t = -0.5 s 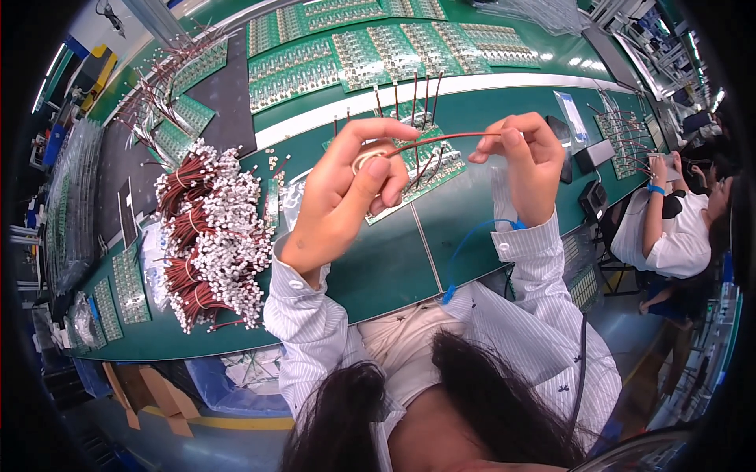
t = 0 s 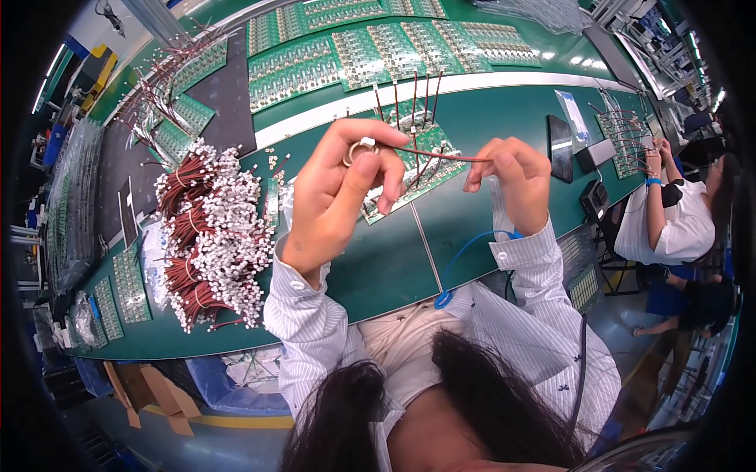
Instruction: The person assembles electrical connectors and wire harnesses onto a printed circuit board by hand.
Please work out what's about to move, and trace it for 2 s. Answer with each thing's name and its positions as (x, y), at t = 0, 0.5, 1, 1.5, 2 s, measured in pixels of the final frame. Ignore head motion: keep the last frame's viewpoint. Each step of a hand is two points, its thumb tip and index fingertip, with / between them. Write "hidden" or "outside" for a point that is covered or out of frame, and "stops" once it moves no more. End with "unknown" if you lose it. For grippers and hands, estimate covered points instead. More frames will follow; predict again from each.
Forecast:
red and black wire with white connector: (429, 155) (407, 159) (478, 138) (442, 160) (455, 167)
beige rubber band: (358, 152) (343, 146) (341, 139) (344, 139) (348, 138)
left hand: (371, 153)/(397, 134) (363, 139)/(375, 135) (361, 131)/(370, 102) unknown
right hand: (502, 152)/(492, 173) (458, 189)/(449, 184) (466, 175)/(461, 172) (445, 173)/(442, 168) (448, 177)/(447, 169)

